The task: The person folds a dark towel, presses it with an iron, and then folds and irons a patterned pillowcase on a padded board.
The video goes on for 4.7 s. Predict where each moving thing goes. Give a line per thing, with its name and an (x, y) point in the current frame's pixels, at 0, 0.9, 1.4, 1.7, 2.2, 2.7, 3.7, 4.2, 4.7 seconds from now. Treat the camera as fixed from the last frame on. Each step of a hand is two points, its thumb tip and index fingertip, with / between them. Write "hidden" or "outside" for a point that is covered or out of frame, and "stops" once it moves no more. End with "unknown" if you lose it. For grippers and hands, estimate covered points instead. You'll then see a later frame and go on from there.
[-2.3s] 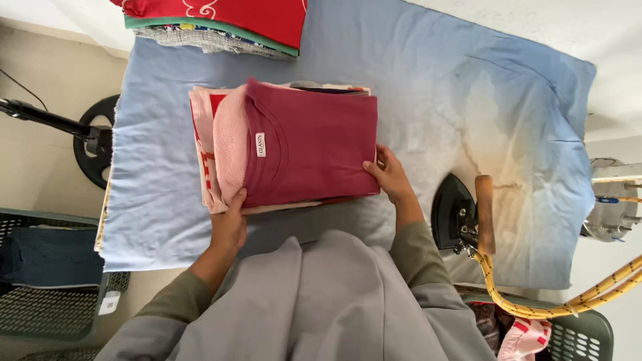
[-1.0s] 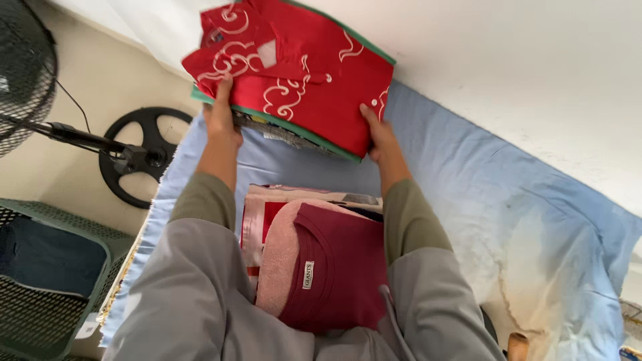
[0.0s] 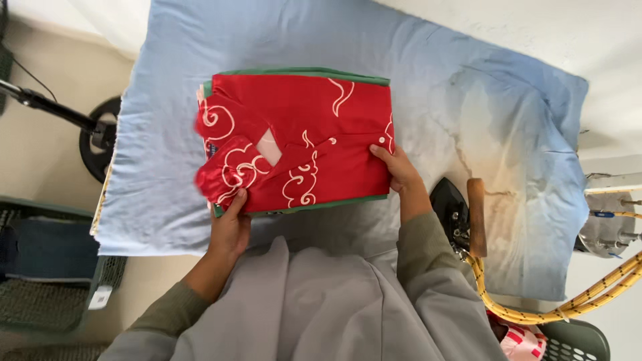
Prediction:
folded clothes stack with red patterned shirt: (296, 141) (299, 147) (273, 53) (232, 9) outside stops
pink and red Hello Kitty pillowcase: (522, 342) (522, 342) (522, 342) (522, 342) (522, 342) (522, 342) outside outside (491, 344)
left hand: (249, 191)/(229, 181) (223, 141)/(243, 146) (170, 22)/(181, 24) outside (226, 166)/(226, 149) (235, 196)/(230, 172) (338, 250)/(345, 247) (492, 288)/(505, 248) unknown
right hand: (362, 152)/(367, 143) (343, 110)/(335, 116) (337, 8)/(332, 9) outside (338, 181)/(349, 166) (402, 255)/(418, 248) outside outside (426, 342)/(450, 330)

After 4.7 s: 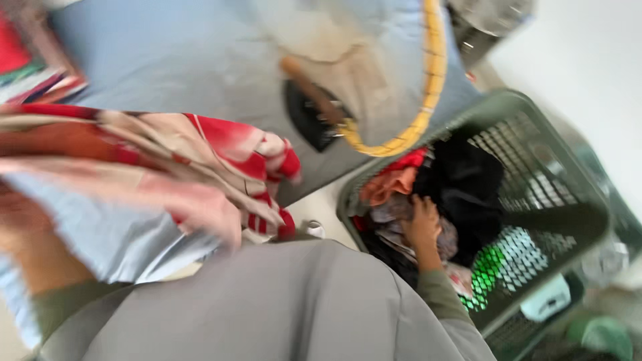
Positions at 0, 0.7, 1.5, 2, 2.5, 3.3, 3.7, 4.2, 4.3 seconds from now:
pink and red Hello Kitty pillowcase: (272, 176) (153, 190) (91, 69) (52, 181) (124, 184) (143, 189) (130, 192) (29, 209) (34, 219)
right hand: (403, 225)/(412, 200) (211, 230)/(196, 216) outside (275, 171)/(262, 162) (305, 170)/(321, 164) (305, 167)/(315, 148) (311, 186)/(327, 172) outside outside

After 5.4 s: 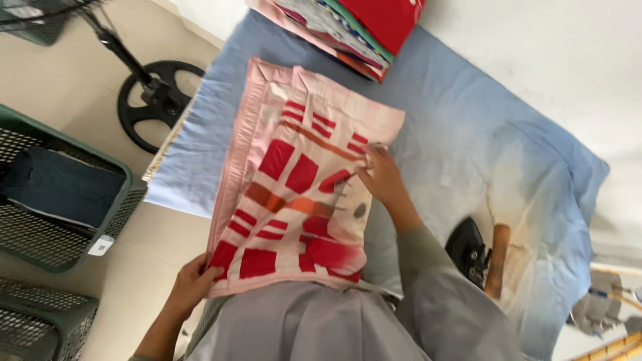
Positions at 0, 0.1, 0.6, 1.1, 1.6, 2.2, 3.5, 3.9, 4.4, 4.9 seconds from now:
pink and red Hello Kitty pillowcase: (299, 186) (293, 185) (271, 178) (289, 174) (318, 173) (375, 161) (377, 185) (374, 184) (374, 191) (353, 183)
black iron with wooden handle: (476, 256) (476, 256) (476, 256) (476, 256) (476, 256) (476, 256) (476, 256) (476, 256) (456, 239) (373, 123)
left hand: (220, 275)/(224, 273) (218, 278)/(214, 281) (209, 271)/(212, 264) (214, 255)/(204, 246) (289, 114)/(282, 100) (323, 155)/(320, 137) (321, 201)/(308, 189) (319, 182)/(308, 180) (310, 236)/(302, 220) (301, 229)/(297, 217)
right hand: (358, 169)/(361, 152) (333, 135)/(330, 113) (288, 75)/(288, 65) (355, 111)/(370, 113) (408, 141)/(417, 133) (412, 228)/(423, 223) (382, 253)/(405, 243) (451, 258)/(483, 262) (466, 255)/(475, 250) (383, 126)/(394, 113)

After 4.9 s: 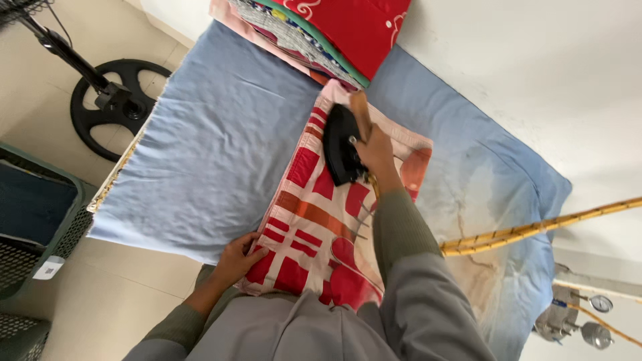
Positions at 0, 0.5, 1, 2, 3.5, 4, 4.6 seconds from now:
pink and red Hello Kitty pillowcase: (326, 206) (333, 196) (340, 198) (342, 214) (355, 183) (334, 224) (336, 215)
black iron with wooden handle: (348, 140) (409, 163) (371, 203) (432, 283) (455, 288) stops
left hand: (270, 255)/(266, 242) (271, 254)/(268, 239) (274, 255)/(268, 239) (240, 273)/(271, 264) (279, 233)/(282, 228) (304, 207)/(285, 171) (301, 192)/(305, 167)
right hand: (358, 144)/(370, 130) (420, 169)/(428, 165) (379, 212)/(390, 204) (436, 291)/(445, 293) (395, 282)/(397, 275) (402, 242)/(418, 237) (400, 235)/(419, 229)

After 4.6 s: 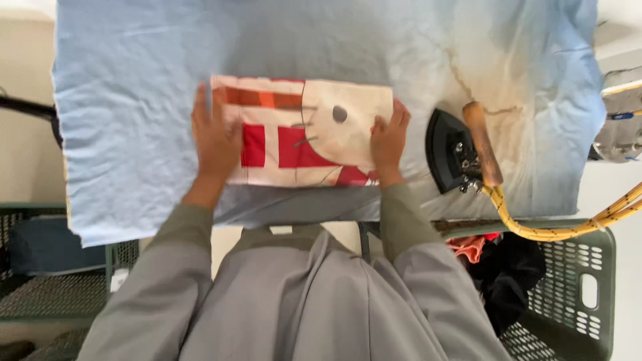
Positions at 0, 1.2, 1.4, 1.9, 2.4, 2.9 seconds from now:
black iron with wooden handle: (460, 149) (401, 131) (368, 134) (279, 135) (228, 118) (221, 111)
left hand: (238, 123)/(219, 94) (231, 145)/(215, 138) (212, 186)/(197, 169) (101, 196)/(79, 186) (89, 184)/(77, 184) (86, 184)/(74, 181)
right hand: (379, 122)/(396, 105) (415, 132)/(429, 114) (374, 139)/(388, 134) (285, 139)/(299, 127) (235, 123)/(247, 108) (230, 116)/(240, 104)

